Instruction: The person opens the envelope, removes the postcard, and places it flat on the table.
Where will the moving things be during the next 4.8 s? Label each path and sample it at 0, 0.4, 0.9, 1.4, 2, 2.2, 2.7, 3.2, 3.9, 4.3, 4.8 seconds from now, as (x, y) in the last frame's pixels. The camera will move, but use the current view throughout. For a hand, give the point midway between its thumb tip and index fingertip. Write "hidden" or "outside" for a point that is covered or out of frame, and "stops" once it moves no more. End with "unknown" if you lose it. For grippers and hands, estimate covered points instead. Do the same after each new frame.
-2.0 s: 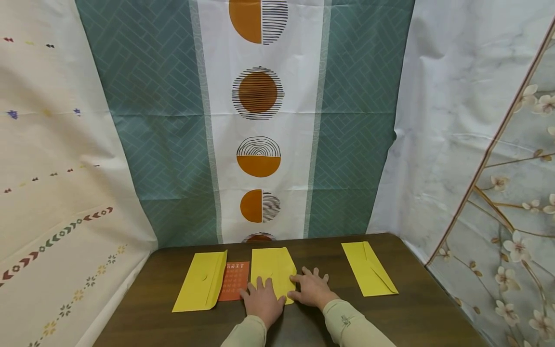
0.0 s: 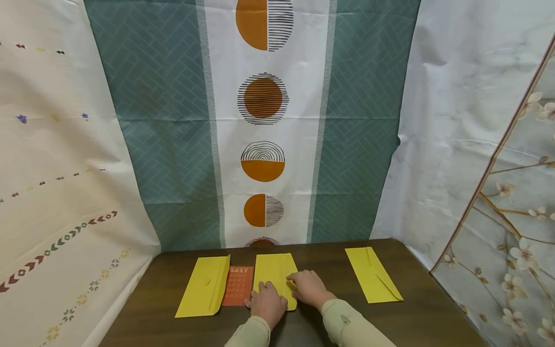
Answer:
right hand: (287, 286) (281, 277) (281, 278) (277, 279) (279, 280) (279, 280) (287, 279) (284, 280) (293, 280) (292, 276) (290, 274)

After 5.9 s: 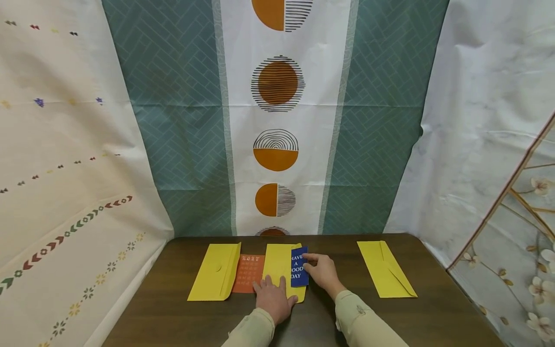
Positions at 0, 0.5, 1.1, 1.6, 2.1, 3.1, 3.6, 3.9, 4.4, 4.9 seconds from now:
blue HAVE A GOOD DAY postcard: (298, 267) (303, 267) (321, 266) (321, 267) (314, 271) stops
left hand: (288, 291) (288, 291) (288, 291) (288, 291) (289, 292) (287, 290) (294, 286) (312, 291) (344, 307) (359, 313)
right hand: (301, 260) (313, 264) (334, 263) (335, 265) (329, 266) (329, 269) (363, 261) (393, 263) (397, 271) (394, 272)

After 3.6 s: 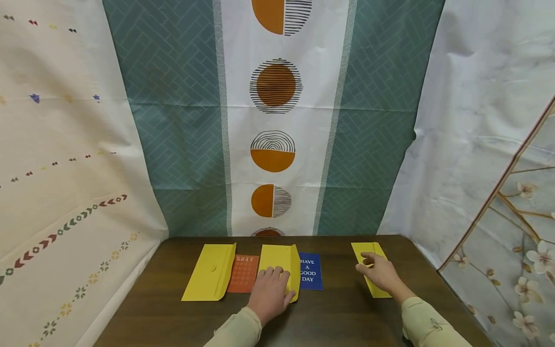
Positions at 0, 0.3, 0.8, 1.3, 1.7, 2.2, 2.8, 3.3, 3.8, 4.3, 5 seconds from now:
yellow envelope: (378, 269) (378, 269) (379, 270) (377, 269) (362, 269) (340, 272) (337, 271) (337, 271) (339, 270) stops
left hand: (290, 286) (307, 291) (339, 306) (353, 312) (352, 312) (350, 316) (349, 318) (350, 317) (351, 319) (354, 322) unknown
right hand: (357, 261) (386, 264) (390, 272) (387, 272) (372, 274) (349, 280) (345, 278) (348, 277) (353, 274) (362, 275) (362, 282)

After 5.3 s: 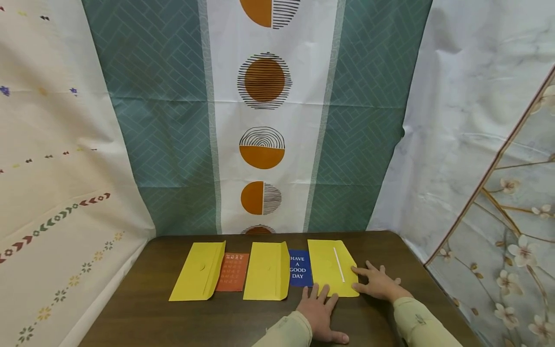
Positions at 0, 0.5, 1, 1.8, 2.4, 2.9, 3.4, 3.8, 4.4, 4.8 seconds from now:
right hand: (350, 277) (350, 275) (350, 274) (345, 251) (339, 263) (340, 261) (346, 262) stops

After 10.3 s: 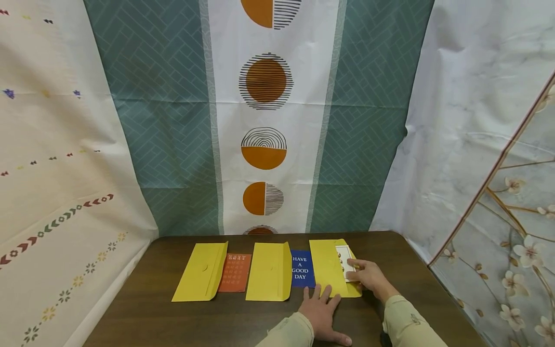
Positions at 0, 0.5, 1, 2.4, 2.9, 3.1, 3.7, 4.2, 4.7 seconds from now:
right hand: (345, 269) (343, 268) (346, 269) (351, 270) (356, 271) (356, 269) (351, 266) (353, 268) (359, 269)

